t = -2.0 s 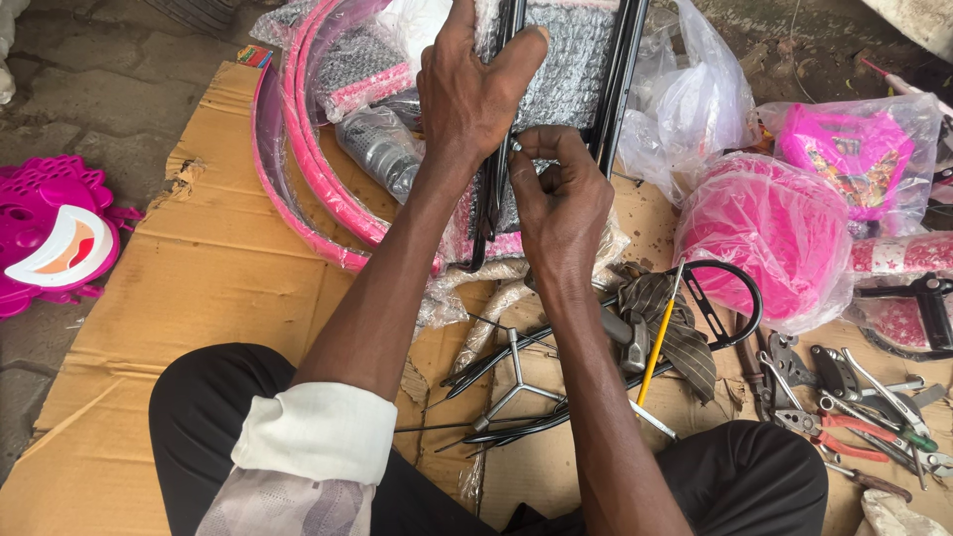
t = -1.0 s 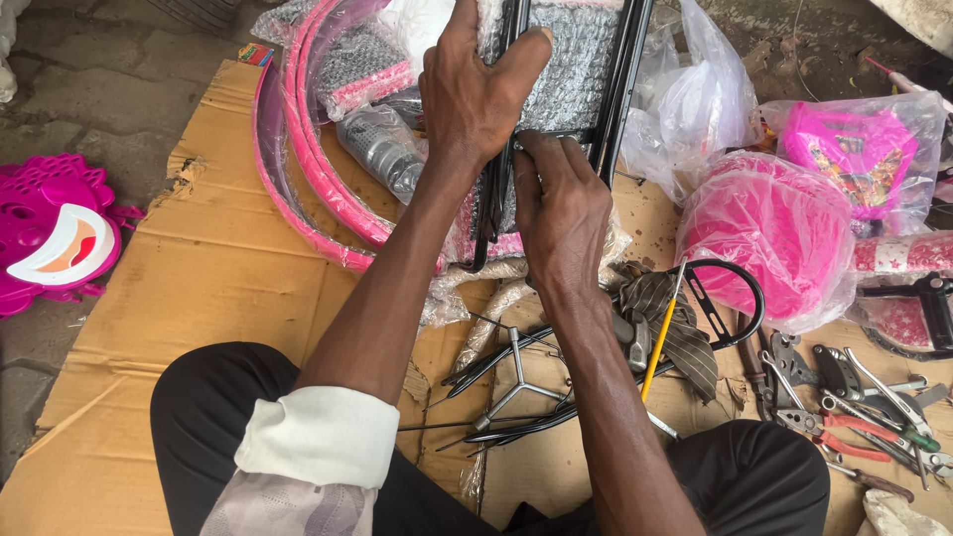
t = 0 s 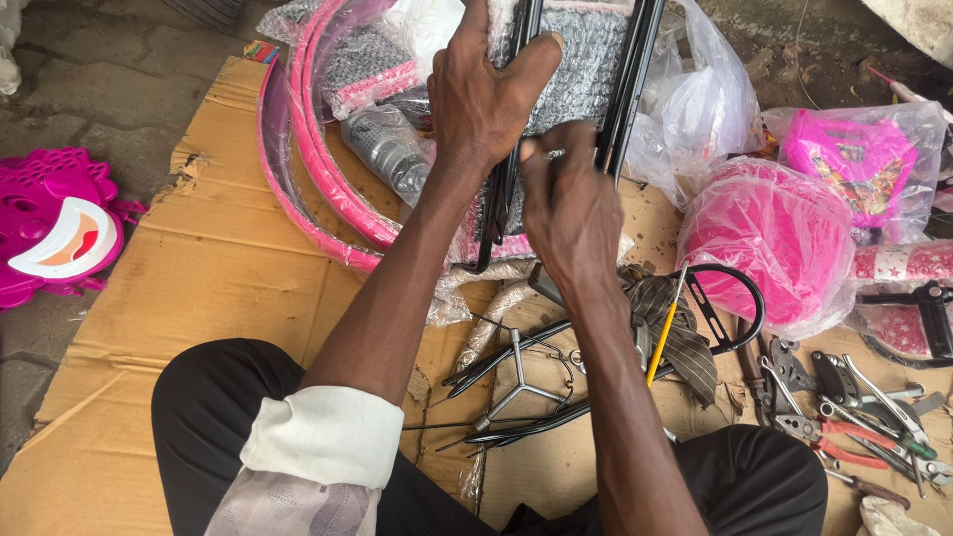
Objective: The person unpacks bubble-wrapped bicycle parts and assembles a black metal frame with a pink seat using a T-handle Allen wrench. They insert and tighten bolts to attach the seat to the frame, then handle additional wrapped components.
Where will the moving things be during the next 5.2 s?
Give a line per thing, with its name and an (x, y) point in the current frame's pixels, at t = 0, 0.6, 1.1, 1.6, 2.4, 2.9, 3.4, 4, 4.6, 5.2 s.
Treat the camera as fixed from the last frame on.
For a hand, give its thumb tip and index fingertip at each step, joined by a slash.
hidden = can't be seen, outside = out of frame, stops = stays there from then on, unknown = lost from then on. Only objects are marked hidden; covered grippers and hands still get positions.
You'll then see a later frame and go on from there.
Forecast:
left hand: (550, 46)/(517, 24) (547, 45)/outside (546, 49)/outside (544, 57)/outside (546, 60)/outside (544, 61)/outside (547, 60)/outside (547, 62)/outside (551, 60)/outside (551, 65)/outside
right hand: (536, 152)/(540, 162) (521, 172)/(521, 170) (530, 149)/(531, 160) (533, 143)/(533, 171) (623, 169)/(622, 162) (583, 148)/(585, 145) (579, 151)/(589, 144) (574, 143)/(595, 146) (582, 136)/(589, 153) (574, 151)/(595, 150)

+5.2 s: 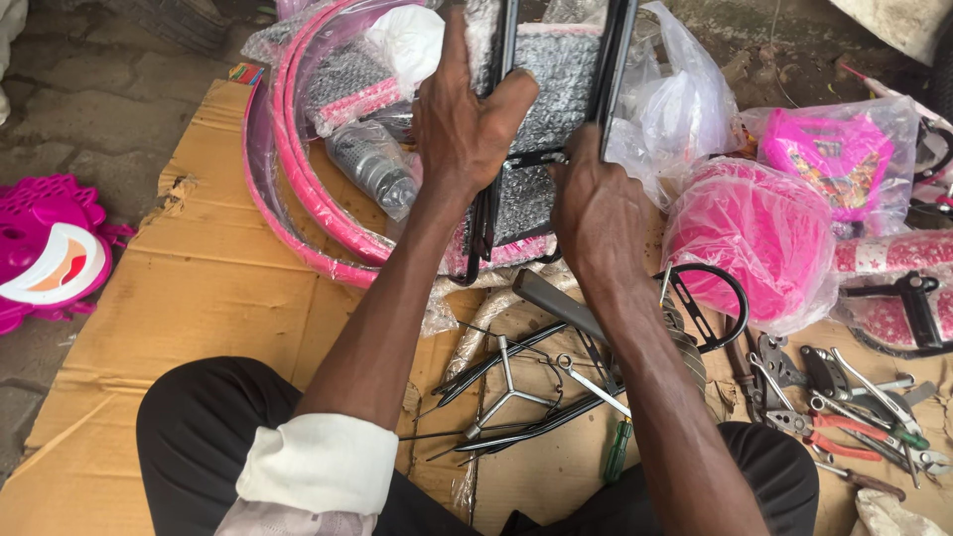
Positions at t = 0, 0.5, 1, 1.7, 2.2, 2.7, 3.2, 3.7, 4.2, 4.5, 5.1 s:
Y-shaped metal socket wrench: (511, 392) (511, 392) (511, 392) (511, 392) (511, 392) (511, 392) (511, 392) (566, 291) (578, 218) (573, 218) (562, 215)
left hand: (529, 75)/outside (533, 75)/outside (531, 82)/outside (533, 79)/outside (530, 84)/(465, 12) (532, 89)/(468, 6) (524, 82)/outside (528, 78)/outside (535, 89)/(465, 17) (537, 89)/(467, 9) (536, 110)/(468, 33)
right hand: (557, 158)/(578, 157) (561, 153)/(577, 146) (570, 160)/(575, 169) (574, 163)/(573, 155) (573, 159)/(576, 162) (569, 146)/(571, 159) (514, 392)/(492, 370) (558, 291)/(552, 273) (575, 226)/(549, 196) (571, 202)/(615, 205) (556, 200)/(536, 235)

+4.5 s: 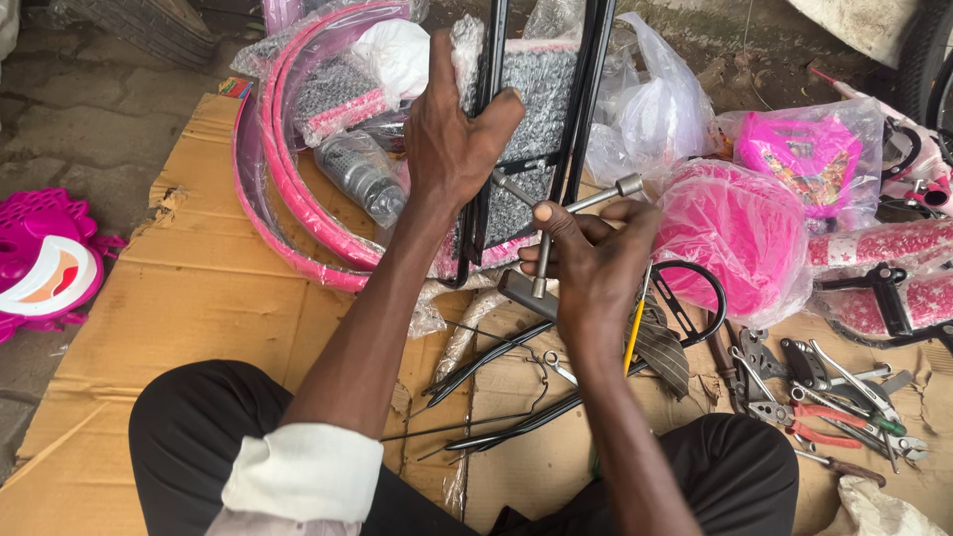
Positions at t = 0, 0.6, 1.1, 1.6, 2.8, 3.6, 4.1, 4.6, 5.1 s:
Y-shaped metal socket wrench: (549, 217) (539, 215) (553, 222) (557, 224) (539, 240) (597, 236) (587, 224) (590, 214) (579, 224)
left hand: (516, 100)/(449, 27) (516, 120)/(451, 49) (505, 208)/(439, 89) (510, 207)/(449, 86) (494, 200)/(430, 101) (489, 199)/(431, 111) (487, 205)/(435, 118) (487, 202)/(431, 127) (490, 208)/(432, 134)
right hand: (549, 204)/(591, 206) (535, 202)/(518, 237) (562, 232)/(558, 184) (573, 198)/(532, 244) (528, 236)/(544, 243) (590, 236)/(593, 232) (590, 224)/(593, 228) (595, 246)/(598, 207) (590, 217)/(612, 233)

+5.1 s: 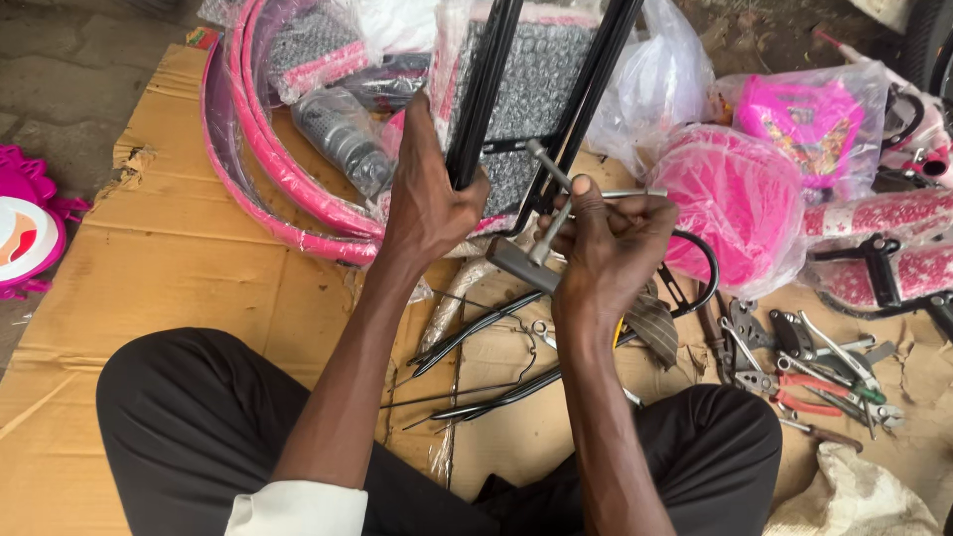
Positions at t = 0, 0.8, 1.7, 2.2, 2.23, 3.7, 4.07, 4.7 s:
Y-shaped metal socket wrench: (576, 195) (574, 208) (590, 192) (577, 199) (581, 204) (522, 237) (525, 247) (526, 233)
left hand: (480, 178)/(417, 96) (483, 177)/(420, 99) (474, 181)/(418, 101) (475, 188)/(422, 106) (476, 187)/(420, 108) (483, 198)/(422, 126) (475, 181)/(414, 113) (484, 181)/(432, 120)
right hand: (587, 188)/(609, 205) (579, 198)/(566, 216) (586, 198)/(589, 201) (577, 196)/(566, 198) (585, 194)/(570, 195) (508, 198)/(493, 226) (512, 200)/(496, 232) (505, 218)/(518, 219)

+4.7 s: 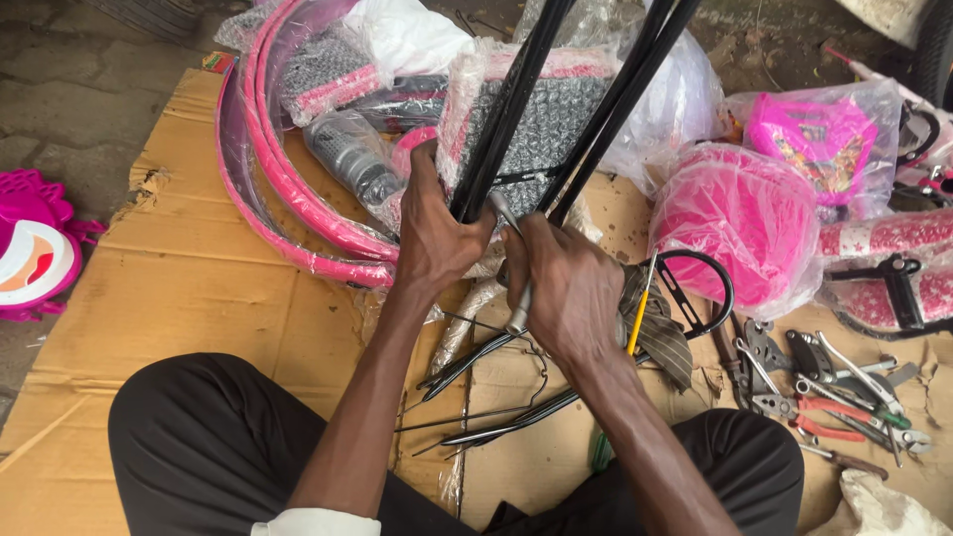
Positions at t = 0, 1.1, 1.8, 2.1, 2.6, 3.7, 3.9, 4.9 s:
bubble-wrapped pink seat with black metal frame: (533, 140) (536, 153) (512, 152) (515, 152) (510, 155) (523, 158) (517, 159) (515, 151)
Y-shaped metal socket wrench: (536, 256) (529, 261) (565, 254) (559, 254) (556, 265) (573, 255) (572, 258) (560, 249)
left hand: (494, 204)/(442, 145) (490, 224)/(435, 161) (460, 227)/(413, 166) (467, 229)/(415, 167) (469, 216)/(413, 173) (476, 220)/(425, 172) stops
right hand: (515, 242)/(528, 242) (509, 220)/(503, 250) (540, 232)/(554, 255) (530, 222)/(551, 237) (562, 216)/(538, 244) (543, 224)/(561, 244) (531, 225)/(557, 239) (532, 222)/(553, 242)

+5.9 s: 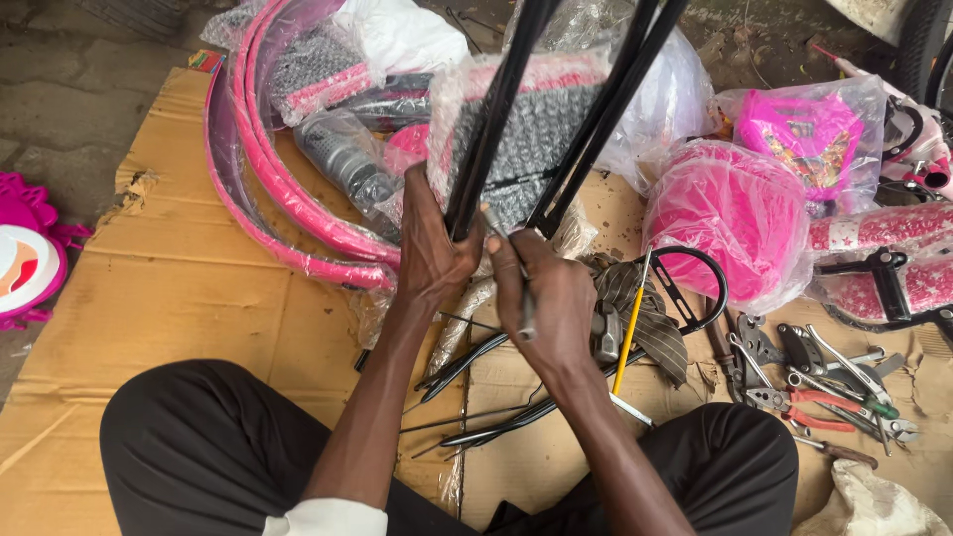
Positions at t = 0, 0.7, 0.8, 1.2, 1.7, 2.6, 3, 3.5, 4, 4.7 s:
bubble-wrapped pink seat with black metal frame: (521, 149) (523, 153) (514, 146) (520, 150) (518, 146) (508, 158) (452, 110) (492, 197) (169, 125) (111, 169)
Y-shaped metal socket wrench: (526, 277) (520, 276) (509, 274) (568, 269) (564, 250) (556, 272) (501, 366) stops
left hand: (480, 214)/(431, 163) (482, 215)/(435, 182) (471, 208)/(452, 200) (479, 218)/(422, 167) (475, 225)/(416, 166) (462, 225)/(402, 175) (414, 114)/(382, 98) (367, 173)/(409, 174) (139, 203)/(195, 186) (11, 183)/(55, 171)
right hand: (502, 240)/(504, 266) (496, 219)/(486, 260) (500, 224)/(498, 256) (536, 228)/(524, 256) (535, 220)/(558, 239) (546, 235)/(530, 264) (536, 348)/(574, 286) (533, 285)/(586, 215) (273, 239)/(173, 197) (178, 308)/(59, 246)

